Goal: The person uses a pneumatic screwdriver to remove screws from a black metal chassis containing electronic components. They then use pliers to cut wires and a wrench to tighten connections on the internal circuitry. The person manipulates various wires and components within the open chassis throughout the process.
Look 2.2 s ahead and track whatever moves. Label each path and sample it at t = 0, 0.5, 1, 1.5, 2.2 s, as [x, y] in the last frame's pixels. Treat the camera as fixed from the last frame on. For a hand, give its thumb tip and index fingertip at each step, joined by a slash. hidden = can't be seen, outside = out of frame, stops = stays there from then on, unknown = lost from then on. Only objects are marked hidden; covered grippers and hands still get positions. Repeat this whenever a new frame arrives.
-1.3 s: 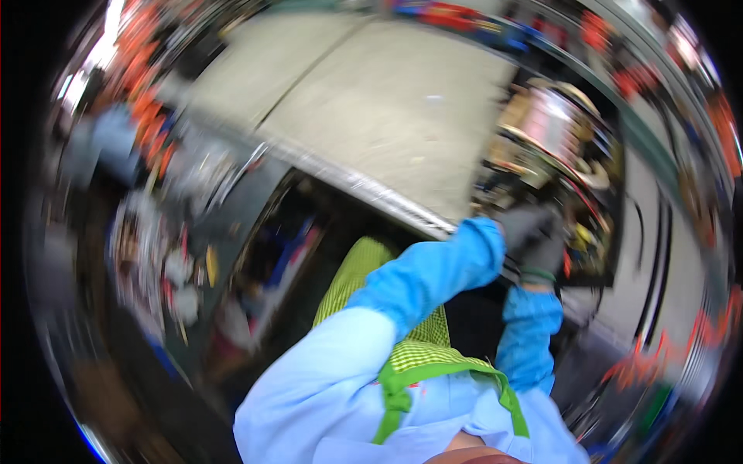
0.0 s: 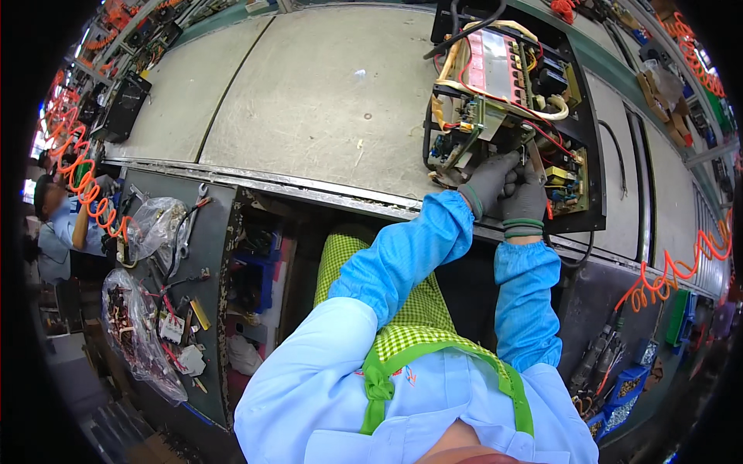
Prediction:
left hand: [514, 150]/[520, 168] [523, 152]/[521, 171] [523, 152]/[524, 169] [488, 181]/[501, 188] [156, 208]/[145, 204]
right hand: [525, 165]/[516, 161] [525, 156]/[510, 156] [529, 159]/[519, 159] [502, 205]/[508, 192] [489, 263]/[490, 251]

